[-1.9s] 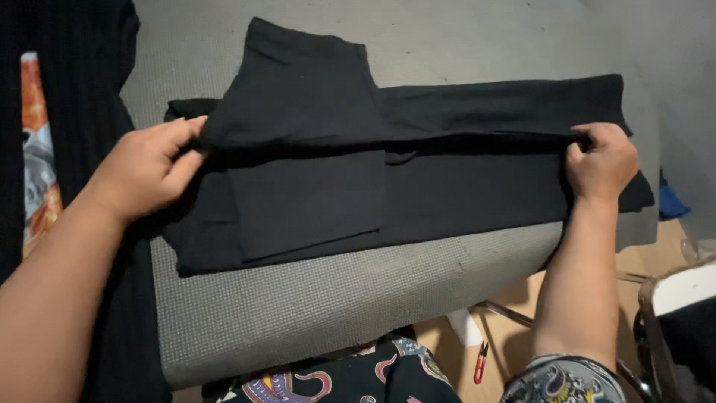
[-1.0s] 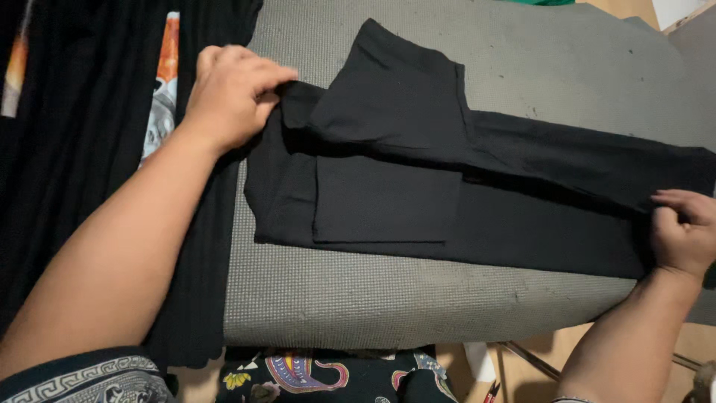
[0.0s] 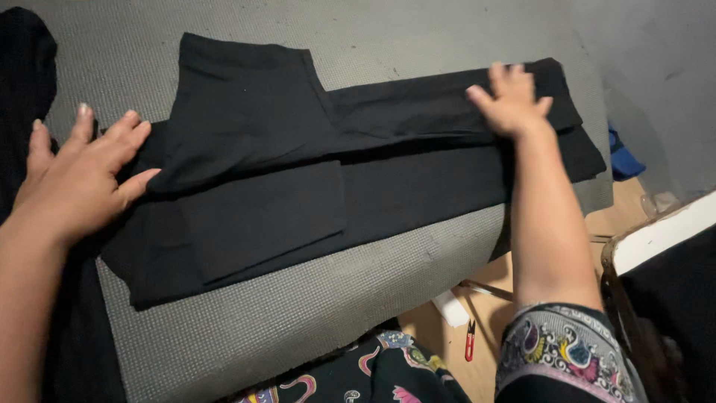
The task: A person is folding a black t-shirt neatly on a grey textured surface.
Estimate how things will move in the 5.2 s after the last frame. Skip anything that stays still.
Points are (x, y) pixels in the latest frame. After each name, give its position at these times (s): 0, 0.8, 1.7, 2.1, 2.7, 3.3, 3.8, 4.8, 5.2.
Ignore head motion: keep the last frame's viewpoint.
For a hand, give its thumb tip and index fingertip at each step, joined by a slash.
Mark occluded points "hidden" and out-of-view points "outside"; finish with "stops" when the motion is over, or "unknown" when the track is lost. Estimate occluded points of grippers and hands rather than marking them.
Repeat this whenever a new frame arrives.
black t-shirt: (352, 162) (352, 162) (335, 171) (330, 176) (348, 172) (325, 178) (330, 175) (327, 171) (305, 184)
left hand: (156, 177)/(148, 127) (142, 145)/(142, 118) (151, 127)/(114, 88) (176, 138)/(178, 120) (206, 181)/(201, 144) (198, 177)/(199, 104) (180, 164)/(175, 157) (148, 127)/(122, 113) (223, 231)/(220, 189)
right hand: (472, 91)/(494, 66) (438, 66)/(451, 46) (302, 67)/(296, 5) (305, 62)/(296, 56) (306, 124)/(301, 110) (339, 137)/(316, 164) (339, 125)/(338, 123) (291, 97)/(312, 78) (222, 270)/(200, 173)

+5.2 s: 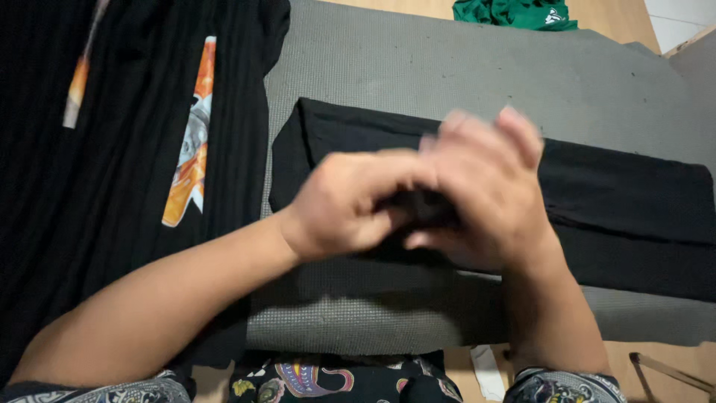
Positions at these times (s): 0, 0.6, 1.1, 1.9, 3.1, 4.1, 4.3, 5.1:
left hand: (407, 215)/(436, 181) (320, 188)/(357, 187) (342, 199)/(340, 156) (383, 221)/(381, 160) (415, 198)/(398, 125) (501, 184)/(488, 191) (507, 201)/(489, 197) (492, 193)/(486, 205)
right hand: (412, 245)/(421, 164) (401, 359)/(415, 345) (388, 209)/(373, 173) (382, 238)/(376, 187) (573, 202)/(599, 170) (549, 226)/(557, 227) (549, 235)/(557, 233) (549, 231)/(554, 220)

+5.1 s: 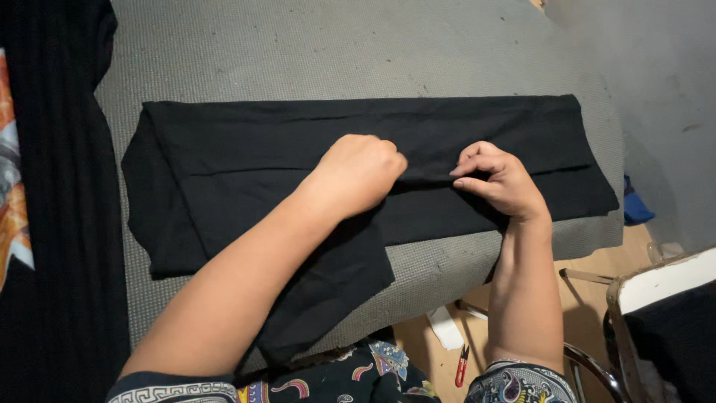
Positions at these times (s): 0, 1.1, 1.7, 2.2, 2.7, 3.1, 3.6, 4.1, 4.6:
black t-shirt: (380, 177) (381, 177) (381, 177) (389, 169) (405, 167) (411, 163) (406, 162) (395, 170) (378, 172)
left hand: (385, 162)/(382, 176) (388, 186)/(354, 110) (238, 116)/(210, 78) (133, 109)/(171, 95) (138, 95)/(168, 88) (120, 57)/(117, 66) (180, 93)/(149, 93) (212, 97)/(201, 74) (142, 113)/(236, 153)
right hand: (452, 187)/(453, 175) (513, 115)/(543, 105) (514, 116)/(548, 102) (516, 116)/(547, 108) (520, 118)/(551, 105) (522, 117)/(547, 110) (526, 116)/(555, 104) (475, 142)/(483, 110) (345, 135)/(357, 135)

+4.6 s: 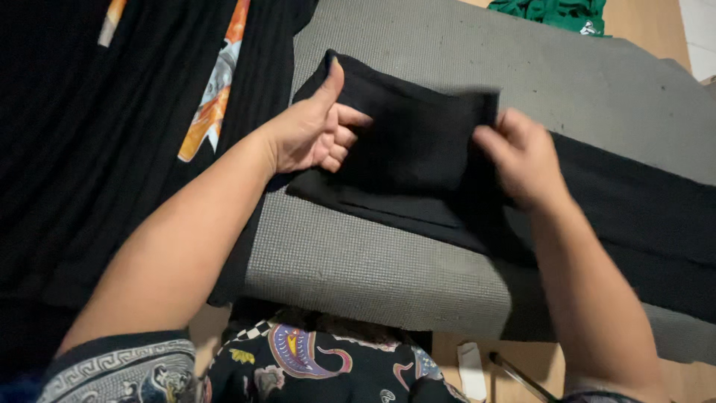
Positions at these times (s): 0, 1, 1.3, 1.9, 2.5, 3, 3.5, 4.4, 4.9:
left hand: (342, 64)/(375, 126) (393, 164)/(402, 122) (394, 170)/(388, 111) (366, 107)/(350, 114) (395, 175)/(385, 105) (395, 165)/(370, 87) (383, 141)/(352, 63) (374, 137)/(339, 65) (376, 138)/(338, 67)
right hand: (474, 143)/(484, 147) (447, 157)/(450, 127) (426, 187)/(436, 129) (471, 129)/(468, 125) (464, 150)/(447, 135) (438, 178)/(429, 141) (472, 145)/(473, 109) (681, 213)/outside (707, 230)/outside

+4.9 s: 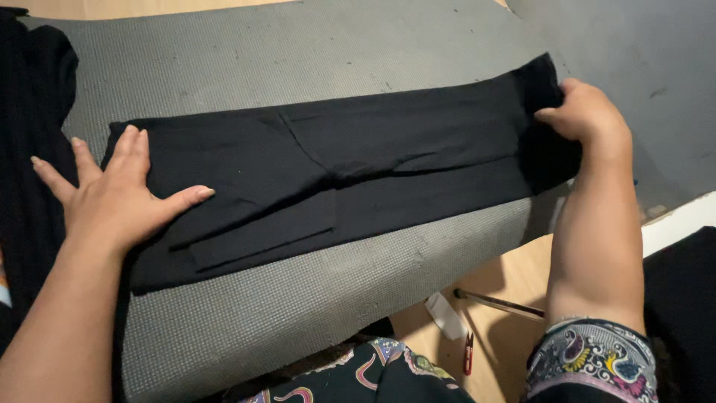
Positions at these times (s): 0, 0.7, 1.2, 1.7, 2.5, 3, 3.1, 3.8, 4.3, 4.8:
black t-shirt: (347, 170) (322, 174) (321, 174) (311, 172) (311, 172) (315, 173) (317, 172) (303, 171) (308, 174) (299, 174)
left hand: (213, 185)/(138, 132) (211, 182)/(140, 130) (209, 180)/(138, 130) (210, 178)/(138, 127) (211, 178)/(142, 126) (210, 176)/(145, 124) (222, 167)/(159, 109) (453, 114)/(442, 109) (438, 96)/(420, 86) (473, 189)/(446, 120)
right hand: (538, 117)/(553, 105) (477, 99)/(468, 98) (446, 124)/(455, 92) (445, 117)/(434, 99) (498, 179)/(508, 164) (506, 168)/(545, 154) (507, 170)/(542, 154) (447, 209)/(461, 182) (465, 202)/(463, 205) (464, 181)/(468, 145)

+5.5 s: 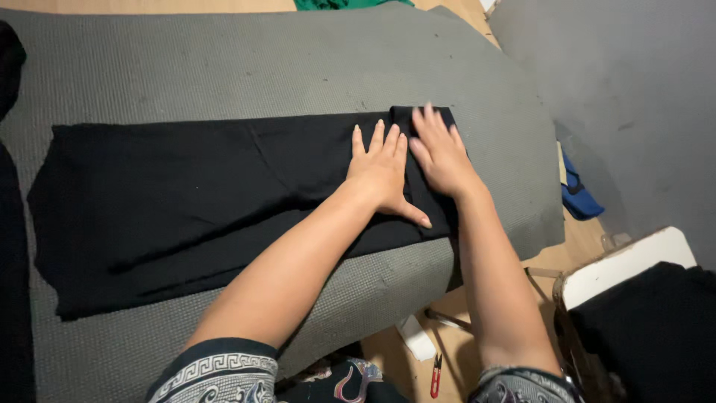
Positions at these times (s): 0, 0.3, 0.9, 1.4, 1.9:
black t-shirt: (263, 196) (263, 196) (285, 194) (283, 198) (252, 211)
left hand: (432, 227)/(402, 138) (419, 201)/(399, 140) (181, 239)/(183, 202) (122, 168)/(105, 151) (62, 190)/(86, 170)
right hand: (412, 140)/(415, 111) (437, 191)/(437, 163) (244, 200)/(257, 170) (257, 151)/(252, 145) (275, 151)/(301, 152)

